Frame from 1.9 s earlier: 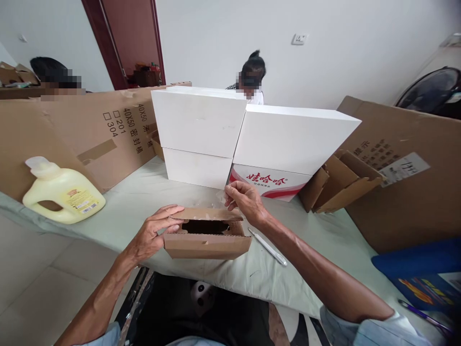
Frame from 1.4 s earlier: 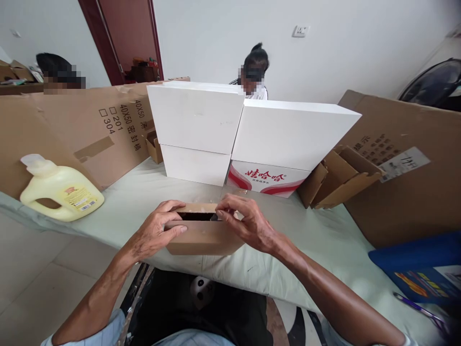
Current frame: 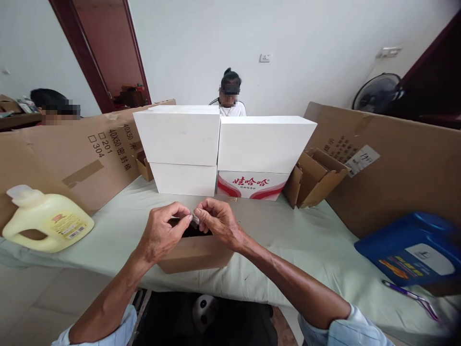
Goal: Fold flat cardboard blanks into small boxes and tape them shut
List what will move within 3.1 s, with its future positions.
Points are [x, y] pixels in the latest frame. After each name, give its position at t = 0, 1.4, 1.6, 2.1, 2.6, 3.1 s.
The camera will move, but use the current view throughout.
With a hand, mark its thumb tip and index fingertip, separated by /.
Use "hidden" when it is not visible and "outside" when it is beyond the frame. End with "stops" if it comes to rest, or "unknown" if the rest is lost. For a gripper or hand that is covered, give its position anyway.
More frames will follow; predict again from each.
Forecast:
scrap of clear tape: [194, 217] [231, 179] hidden hidden hidden hidden
left hand: [190, 215]/[190, 220] [183, 223]/[185, 221] [183, 224]/[185, 222] [174, 222]/[175, 215] [181, 218]/[172, 225] [173, 255]/[185, 239]
right hand: [191, 210]/[197, 216] [237, 179]/[226, 178] [229, 172]/[227, 168] [230, 228]/[224, 211] [206, 237]/[212, 245] [206, 266]/[217, 244]

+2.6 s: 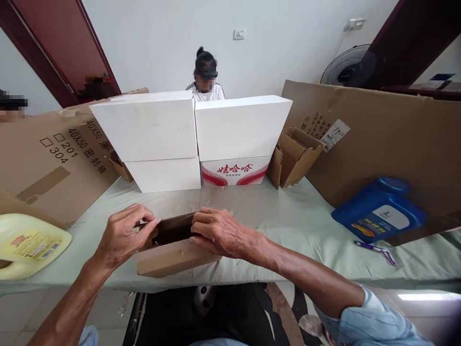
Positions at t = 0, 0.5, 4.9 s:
small brown cardboard box: [179, 246] [176, 239] [309, 160]
left hand: [160, 219]/[151, 228] [159, 257]/[170, 238] unknown
right hand: [189, 233]/[198, 239] [194, 261]/[204, 237] [292, 175]/[297, 172]

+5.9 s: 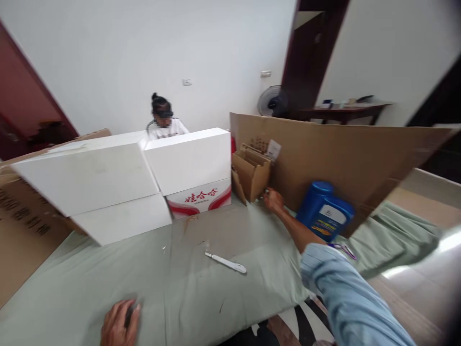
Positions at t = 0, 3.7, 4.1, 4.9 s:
small brown cardboard box: hidden [32, 265] [13, 322] [120, 318]
left hand: [136, 306]/[141, 303] [35, 283]/[22, 289] outside [40, 322]/[66, 309]
right hand: [264, 190]/[265, 191] [209, 260]/[212, 257] [213, 253]/[217, 255] [175, 283]/[170, 268]

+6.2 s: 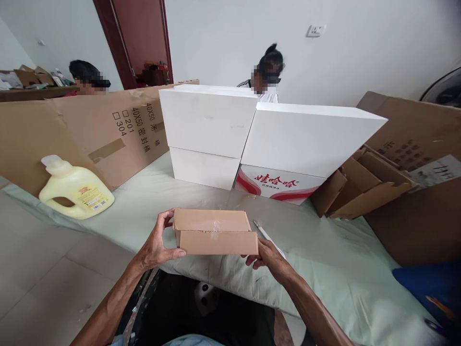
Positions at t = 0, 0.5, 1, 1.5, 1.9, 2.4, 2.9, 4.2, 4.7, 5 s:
small brown cardboard box: [215, 233] [216, 230] [211, 234] [209, 227] [211, 224] [208, 222] [206, 219] stops
white utility knife: [267, 236] [268, 240] [246, 216] [253, 202] [248, 197] [237, 190] [217, 205] [211, 209] [209, 209] [208, 210]
scrap of clear tape: [215, 227] [216, 224] [212, 229] [209, 221] [211, 219] [213, 216] [207, 211] hidden hidden hidden
left hand: [184, 252]/[176, 212] [188, 246]/[180, 215] [181, 256]/[172, 223] [181, 242]/[174, 215] [182, 238]/[173, 211] [185, 238]/[174, 218] [180, 230]/[172, 215] [188, 236]/[183, 203] stops
right hand: [246, 235]/[240, 248] [265, 242]/[275, 250] [243, 226]/[243, 236] [249, 213]/[246, 219] [250, 205]/[251, 217] [241, 198]/[242, 212] [224, 204]/[230, 213] [215, 205]/[228, 214] [210, 206]/[228, 213] [207, 205]/[225, 211]

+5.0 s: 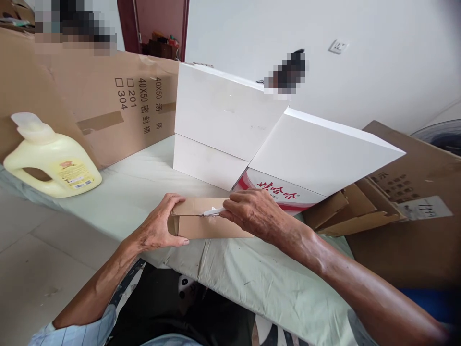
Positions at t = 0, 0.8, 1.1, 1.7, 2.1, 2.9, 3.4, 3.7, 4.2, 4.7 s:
small brown cardboard box: [210, 218] [209, 219] [211, 223] [189, 184] [221, 249] [225, 245] [229, 249] [225, 245] [221, 242] [224, 247]
white utility knife: [215, 212] [252, 246] [264, 256] [316, 297] hidden hidden hidden hidden hidden hidden
scrap of clear tape: hidden [216, 207] [218, 206] [188, 149] hidden hidden hidden hidden hidden hidden
left hand: [186, 237]/[186, 200] [182, 235]/[184, 199] [183, 236]/[184, 199] [158, 205]/[149, 156] [187, 256]/[185, 212] [193, 204]/[183, 214] [205, 250]/[212, 241] [210, 250]/[206, 258] [205, 255]/[195, 264] [200, 250]/[193, 253]

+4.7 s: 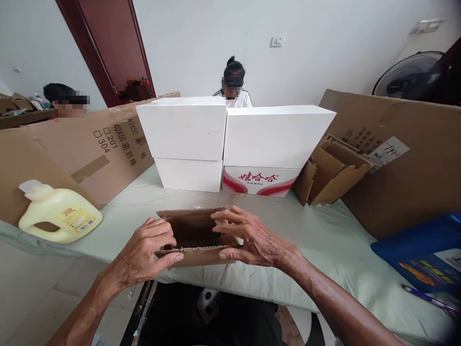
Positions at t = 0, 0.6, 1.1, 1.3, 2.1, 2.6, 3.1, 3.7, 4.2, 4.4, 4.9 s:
scrap of clear tape: hidden [203, 205] [202, 203] [200, 194] [195, 169] hidden hidden hidden hidden hidden hidden
left hand: [178, 244]/[173, 248] [201, 205]/[196, 212] [203, 207]/[195, 209] [203, 197]/[194, 199] [189, 174]/[195, 175] [186, 178]/[196, 176] [186, 174]/[188, 177] [151, 230]/[177, 218] [163, 258]/[170, 227] [163, 257]/[168, 227] [167, 250]/[166, 222]
right hand: [218, 257]/[215, 235] [214, 256]/[210, 228] [213, 257]/[205, 222] [213, 258]/[205, 223] [214, 257]/[206, 223] [214, 254]/[207, 222] [214, 253]/[207, 222] [215, 250]/[210, 227] [221, 259]/[215, 232] [225, 254]/[226, 235] [234, 246]/[239, 225]

